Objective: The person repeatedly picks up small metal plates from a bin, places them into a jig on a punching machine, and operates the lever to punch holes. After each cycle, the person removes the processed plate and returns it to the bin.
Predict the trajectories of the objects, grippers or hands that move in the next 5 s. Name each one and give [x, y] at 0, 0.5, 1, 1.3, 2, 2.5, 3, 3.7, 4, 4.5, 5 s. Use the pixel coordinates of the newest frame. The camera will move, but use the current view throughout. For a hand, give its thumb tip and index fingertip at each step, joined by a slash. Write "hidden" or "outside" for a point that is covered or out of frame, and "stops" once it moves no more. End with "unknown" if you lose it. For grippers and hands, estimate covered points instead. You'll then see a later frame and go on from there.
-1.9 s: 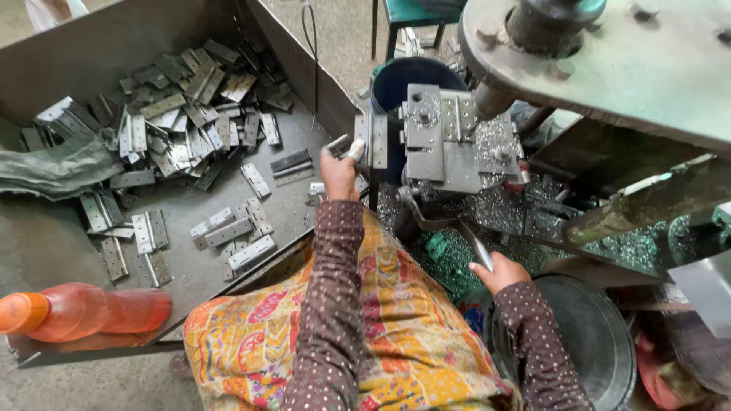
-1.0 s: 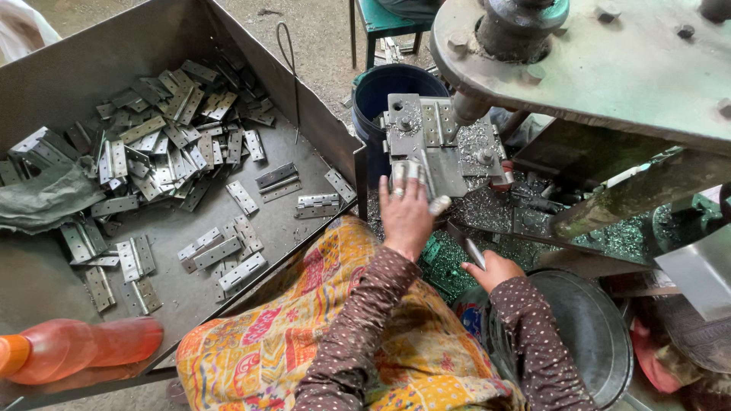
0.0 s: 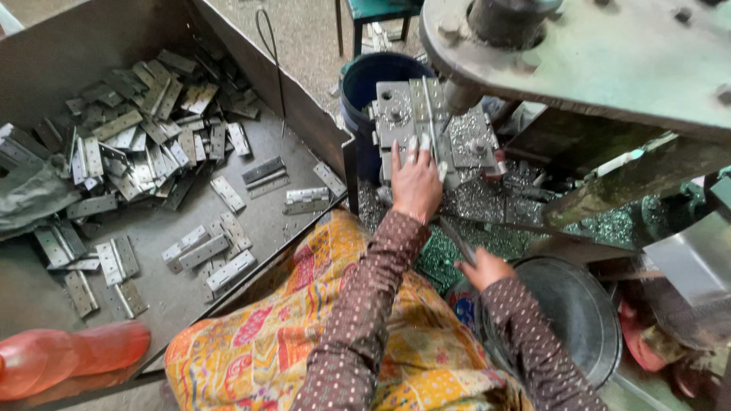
steel hinge: [427, 99] [421, 86] hidden hidden hidden hidden hidden hidden hidden hidden hidden
steel hinge: [432, 140] [429, 128] [428, 121] [428, 118] [429, 112] [446, 179] [399, 138] [434, 164] [431, 145] [430, 142] [431, 133]
left hand: [433, 166]/[425, 150] [429, 155]/[425, 151] [426, 153]/[422, 149] [427, 153]/[424, 151] [433, 144]/[426, 151] [446, 187]/[446, 176] [428, 162]/[425, 141] [442, 183]/[425, 160] [437, 167]/[428, 145] [432, 169]/[425, 151] [435, 167]/[427, 158]

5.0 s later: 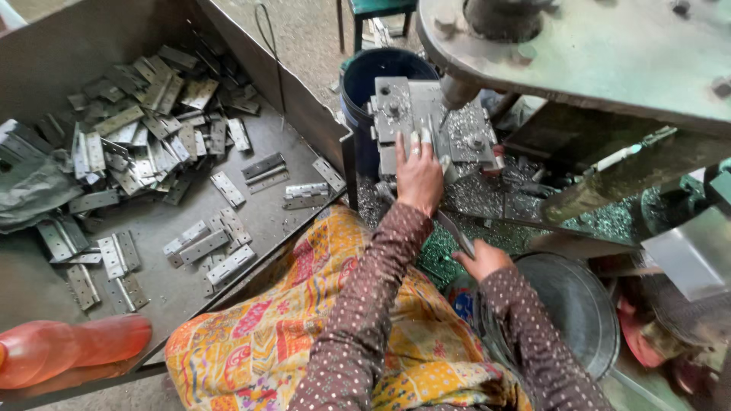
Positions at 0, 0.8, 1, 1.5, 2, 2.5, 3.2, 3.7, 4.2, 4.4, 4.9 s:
metal machine lever: [448, 224] [444, 231] [450, 219] [444, 240] [412, 237] [409, 235] [450, 229] stops
steel hinge: [431, 132] [430, 116] [428, 106] [421, 108] stops
steel hinge: [231, 265] [231, 265] [231, 265] [231, 265] [232, 268] [210, 270] [397, 152] [398, 159] [471, 228] [467, 232] [461, 235]
left hand: [434, 167]/[426, 158] [430, 161]/[425, 163] [431, 156]/[427, 161] [386, 205]/[384, 188] [221, 274]/[221, 258] [219, 275]/[221, 266] [386, 167]/[397, 151] [381, 189]/[386, 159] [448, 248]/[454, 232] [448, 252]/[445, 227] [442, 245]/[447, 230]
right hand: [455, 258]/[475, 260] [447, 268]/[464, 267] [459, 256]/[479, 257] [461, 263]/[479, 265] [465, 258]/[488, 265] [456, 255]/[477, 258] [455, 259]/[474, 260] [455, 252]/[472, 240] [481, 226]/[470, 223] [479, 228]/[472, 225] [481, 234]/[474, 241]

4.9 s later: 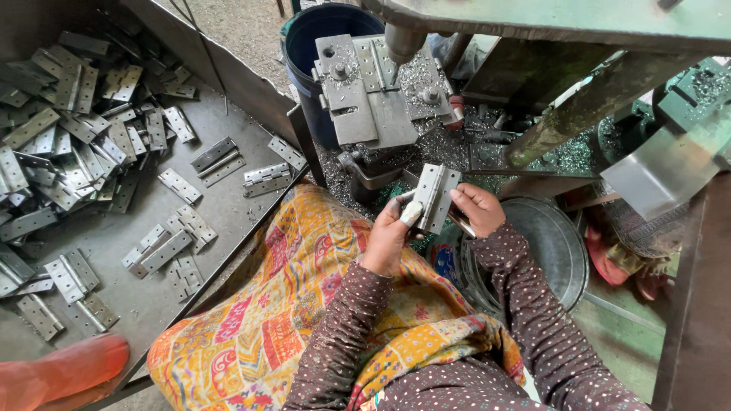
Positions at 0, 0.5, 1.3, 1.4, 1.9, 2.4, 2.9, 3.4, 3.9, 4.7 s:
metal machine lever: [411, 180] [445, 199] [432, 188] [430, 187] [424, 191] [422, 200] [420, 199] [420, 192] [421, 195] [432, 186]
steel hinge: [377, 65] [377, 65] [377, 65] [381, 64] [379, 62] [381, 65] [375, 47] hidden hidden hidden
steel hinge: [434, 198] [424, 175] [390, 116] [391, 112] [388, 109] [389, 111] [387, 97] [385, 82] [381, 73] [382, 122]
left hand: [417, 209]/[420, 194] [420, 199]/[423, 183] [399, 140]/[389, 123] [396, 139]/[390, 116] [402, 137]/[387, 123] [400, 137]/[389, 124] [388, 123]/[384, 108] [391, 115]/[384, 126] [389, 104]/[381, 105] [401, 134]/[400, 118]
right hand: [454, 194]/[447, 202] [454, 196]/[442, 196] [432, 205]/[444, 196] [432, 207]/[445, 197] [429, 220]/[449, 215] [431, 228]/[447, 223] [427, 229]/[445, 223] [427, 225]/[446, 222] [426, 222]/[442, 222] [430, 206]/[445, 197]

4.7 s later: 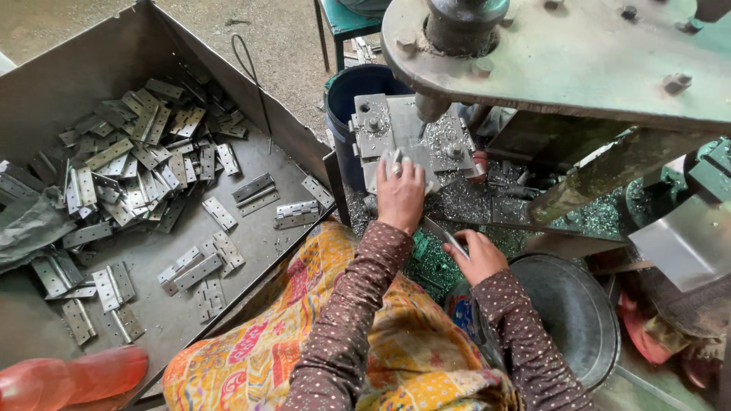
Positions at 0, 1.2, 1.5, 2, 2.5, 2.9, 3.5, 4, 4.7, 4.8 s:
metal machine lever: [439, 231] [438, 229] [433, 238] [435, 235] [453, 243] [434, 219] [429, 219] [428, 221] [437, 224] [440, 225]
steel hinge: [402, 163] [410, 142] [409, 136] [408, 123] [409, 115] stops
steel hinge: [198, 272] [198, 272] [198, 272] [198, 272] [198, 272] [198, 272] [193, 266] [184, 267] [380, 149] [389, 155]
left hand: [418, 177]/[418, 162] [412, 168]/[405, 155] [410, 168]/[405, 154] [408, 166]/[403, 159] [420, 169]/[419, 168] [238, 270]/[232, 256] [200, 276]/[184, 271] [183, 287]/[175, 279] [372, 166]/[376, 152] [388, 176]/[389, 159]
right hand: [444, 246]/[460, 238] [447, 264]/[468, 257] [439, 272]/[455, 268] [440, 271]/[456, 267] [452, 268]/[469, 265] [457, 258]/[478, 258] [455, 259]/[475, 261] [452, 257]/[470, 253] [446, 256]/[465, 253] [446, 256]/[465, 253]

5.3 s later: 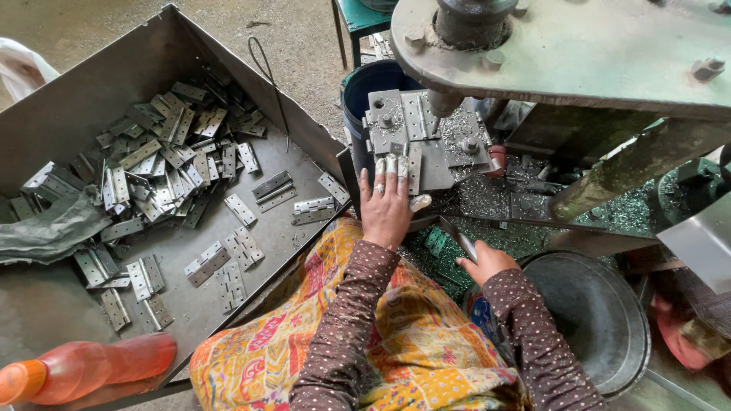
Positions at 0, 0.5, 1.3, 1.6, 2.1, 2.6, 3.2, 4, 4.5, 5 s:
metal machine lever: [451, 229] [452, 232] [455, 236] [447, 246] [446, 243] [447, 243] [452, 229] [453, 231] [446, 240] [446, 241]
steel hinge: [403, 168] [430, 167] [424, 151] [423, 145] [421, 130] [420, 119] [432, 190] [428, 167] [422, 147] [422, 138]
left hand: [412, 193]/[400, 157] [430, 195]/[424, 177] [427, 173]/[421, 167] [425, 173]/[422, 169] [421, 161]/[419, 160] [420, 151]/[421, 156] [431, 203]/[430, 195] [427, 193]/[422, 171] [424, 177]/[417, 159] [422, 164]/[417, 156]
right hand: [457, 260]/[478, 256] [458, 261]/[481, 256] [464, 269]/[482, 265] [452, 279]/[469, 277] [452, 276]/[469, 274] [452, 272]/[467, 271] [458, 251]/[474, 244] [455, 257]/[474, 251] [450, 272]/[465, 271] [450, 269]/[467, 268]

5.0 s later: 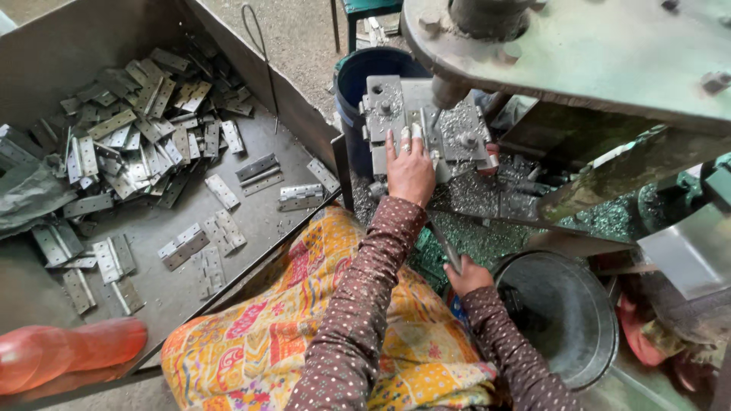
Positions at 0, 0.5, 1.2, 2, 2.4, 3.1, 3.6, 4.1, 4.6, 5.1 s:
metal machine lever: [440, 235] [439, 239] [454, 233] [439, 215] [442, 214] [443, 231] [438, 239] stops
steel hinge: [424, 129] [420, 120] [417, 110] [417, 110] [417, 110] [417, 110] [414, 100] [410, 89] [407, 81] hidden
steel hinge: [210, 271] [210, 271] [210, 271] [191, 283] [184, 293] [423, 165] [418, 145] [414, 131] [411, 120] [412, 113]
left hand: [423, 156]/[418, 147] [421, 156]/[416, 152] [419, 176]/[415, 157] [182, 269]/[180, 263] [175, 290]/[181, 279] [435, 193]/[432, 165] [416, 174]/[410, 158] [415, 159]/[411, 157] [413, 152]/[408, 154] [414, 143]/[408, 151]
right hand: [442, 264]/[459, 263] [444, 267]/[460, 266] [453, 266]/[468, 263] [461, 254]/[481, 260] [459, 251]/[482, 252] [446, 258]/[469, 258] [441, 268]/[459, 267] stops

